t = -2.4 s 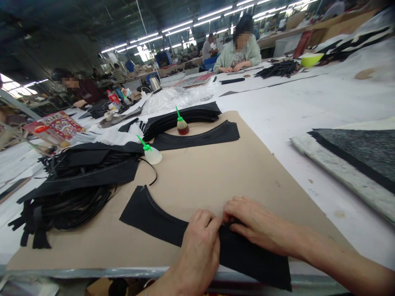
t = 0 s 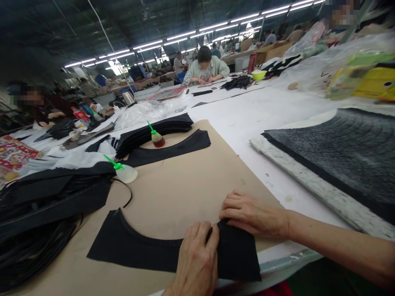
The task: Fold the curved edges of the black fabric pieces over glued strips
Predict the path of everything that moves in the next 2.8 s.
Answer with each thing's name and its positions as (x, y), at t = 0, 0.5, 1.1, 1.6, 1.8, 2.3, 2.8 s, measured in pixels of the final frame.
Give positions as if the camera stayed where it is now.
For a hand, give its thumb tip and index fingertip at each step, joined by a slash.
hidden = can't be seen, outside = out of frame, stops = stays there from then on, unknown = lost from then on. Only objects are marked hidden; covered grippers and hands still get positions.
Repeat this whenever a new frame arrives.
left hand: (210, 242)/(219, 226) (212, 240)/(223, 221) (213, 237)/(225, 220) (216, 236)/(228, 218) stops
right hand: (229, 222)/(223, 224) (231, 219)/(226, 224) (236, 218)/(231, 221) (244, 219)/(227, 217) (243, 219)/(227, 216) (248, 219)/(231, 215) (253, 224)/(228, 212)

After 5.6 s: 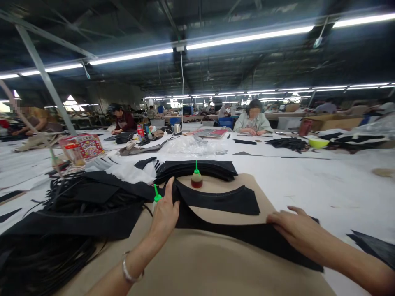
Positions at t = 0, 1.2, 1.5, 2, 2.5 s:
curved black fabric piece with folded edge: (238, 234) (227, 202) stops
left hand: (176, 200)/(172, 178) outside unknown

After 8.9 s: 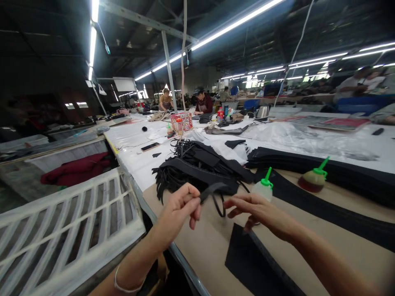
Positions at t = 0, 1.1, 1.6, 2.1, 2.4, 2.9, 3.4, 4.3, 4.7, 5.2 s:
curved black fabric piece with glued edge: (272, 278) (272, 278) (272, 278) (272, 278) (272, 278) (272, 278) (272, 278) outside outside outside
thin black strip: (216, 189) outside outside outside outside outside outside outside outside outside
left hand: (202, 198)/(199, 201) outside outside outside outside outside outside outside outside outside

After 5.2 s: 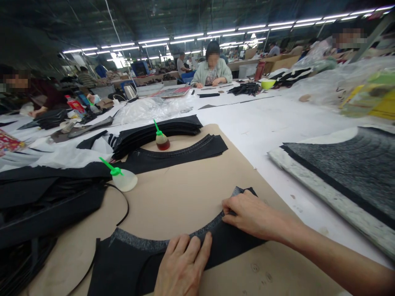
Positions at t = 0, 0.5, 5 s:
curved black fabric piece with glued edge: (185, 253) (183, 253) (202, 262)
thin black strip: (194, 240) (195, 237) (194, 253)
left hand: (200, 256)/(211, 234) (205, 250)/(213, 236) (134, 278)/(145, 268)
right hand: (228, 215)/(232, 221) (230, 214)/(237, 209) (204, 266)/(188, 254)

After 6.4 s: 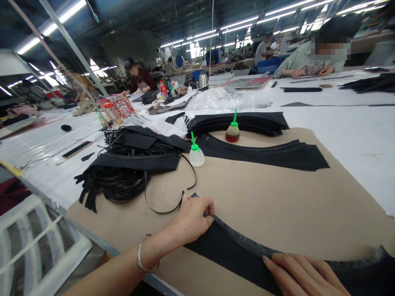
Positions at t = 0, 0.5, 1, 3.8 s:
curved black fabric piece with glued edge: (287, 275) (288, 275) (288, 273) (254, 256)
thin black strip: (272, 261) (272, 261) (274, 258) (244, 246)
left hand: (208, 219)/(212, 219) (208, 217)/(210, 218) (209, 217)/(208, 212) (186, 194)/(195, 189)

